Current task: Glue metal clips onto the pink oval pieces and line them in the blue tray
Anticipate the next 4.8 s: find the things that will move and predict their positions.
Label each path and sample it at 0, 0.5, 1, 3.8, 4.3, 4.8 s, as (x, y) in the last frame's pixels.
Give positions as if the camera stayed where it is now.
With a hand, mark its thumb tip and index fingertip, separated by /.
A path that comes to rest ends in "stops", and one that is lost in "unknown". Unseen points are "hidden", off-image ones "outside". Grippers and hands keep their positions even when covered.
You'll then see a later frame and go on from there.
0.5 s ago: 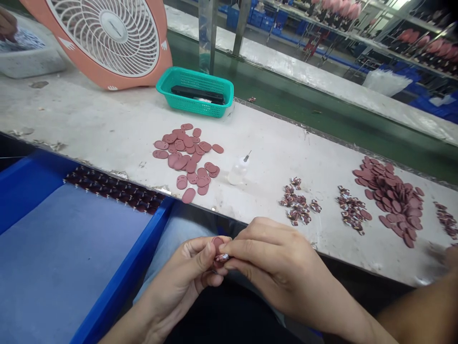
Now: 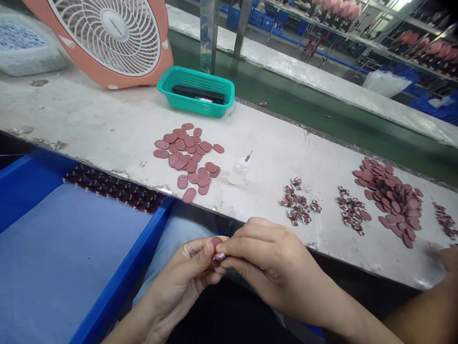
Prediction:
pink oval piece: (216, 248) (208, 249) (208, 267) (56, 188) (60, 186) (60, 186)
pink oval piece: (189, 195) (189, 195) (189, 195) (189, 195) (189, 195) (193, 219)
clear glue bottle: (240, 171) (240, 171) (240, 171) (240, 171) (240, 171) (225, 207)
metal clip: (220, 257) (211, 255) (214, 268) (53, 186) (57, 183) (57, 183)
left hand: (220, 245)/(221, 255) (210, 248)/(215, 254) (207, 258)/(215, 269) (58, 186)/(50, 190) (165, 210)/(166, 202) (191, 215)/(193, 221)
right hand: (224, 261)/(219, 266) (216, 263)/(210, 266) (224, 285)/(213, 264) unknown

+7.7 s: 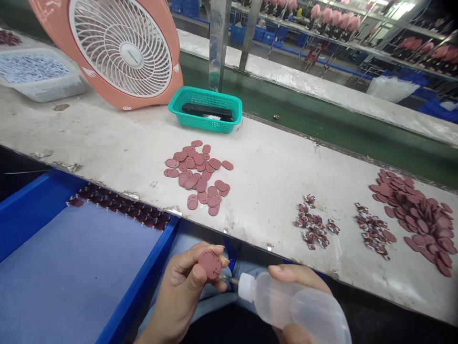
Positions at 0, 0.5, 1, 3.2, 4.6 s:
pink oval piece: (210, 265) (209, 266) (210, 268) (225, 254) (221, 294)
clear glue bottle: hidden (292, 306) (297, 303) (260, 172) (260, 172)
metal clip: hidden hidden hidden (310, 184) (223, 298)
left hand: (203, 266)/(219, 252) (203, 268)/(217, 252) (207, 270)/(222, 256) (222, 240)/(232, 242) (222, 278)/(226, 298)

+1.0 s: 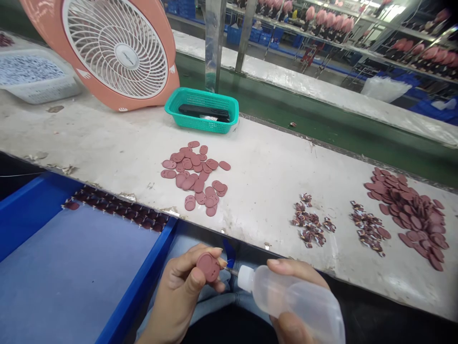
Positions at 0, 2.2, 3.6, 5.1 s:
pink oval piece: (208, 268) (224, 255) (218, 297) (180, 294)
clear glue bottle: (293, 300) (257, 172) stops
metal clip: hidden (304, 183) (220, 297) (187, 318)
left hand: (204, 270)/(220, 256) (219, 240)/(229, 242) (219, 277)/(223, 298) (182, 281)/(201, 313)
right hand: (282, 325)/(270, 269) (316, 182)/(303, 187) (228, 300)/(211, 306) (199, 308)/(182, 311)

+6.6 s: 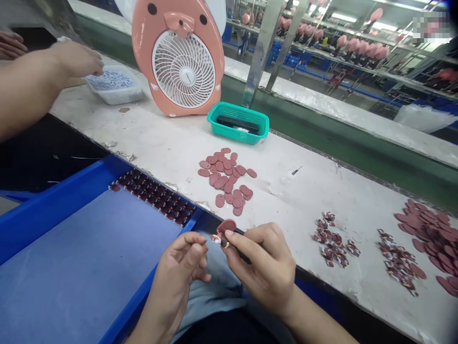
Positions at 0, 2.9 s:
pink oval piece: (227, 229) (118, 185)
metal clip: (221, 240) (118, 183)
left hand: (203, 240)/(207, 241) (107, 181)/(100, 178)
right hand: (233, 242)/(228, 233) (299, 213)/(329, 201)

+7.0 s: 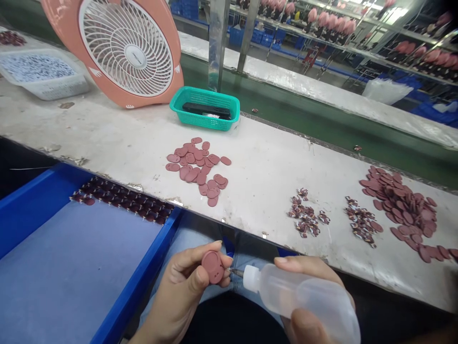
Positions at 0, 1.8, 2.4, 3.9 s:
pink oval piece: (213, 267) hidden (195, 274) (197, 269)
clear glue bottle: (302, 298) (251, 150) stops
metal clip: hidden (311, 101) (205, 269) (202, 275)
right hand: (305, 315)/(284, 264) (304, 112)/(298, 109) (208, 274)/(197, 267) (207, 277)/(192, 278)

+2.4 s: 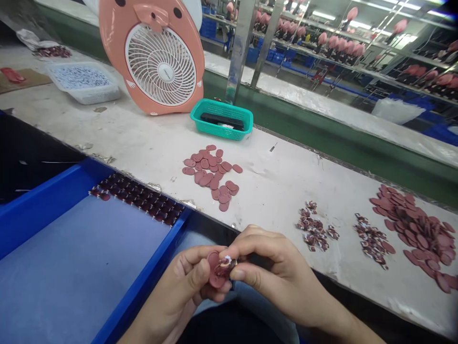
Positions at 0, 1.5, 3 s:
pink oval piece: (215, 269) (215, 266) (200, 264)
metal clip: (227, 265) (220, 273) (205, 264)
left hand: (213, 255)/(225, 263) (214, 258)/(224, 259) (197, 254)/(205, 265)
right hand: (229, 270)/(220, 262) (225, 274)/(214, 272) (212, 274)/(199, 258)

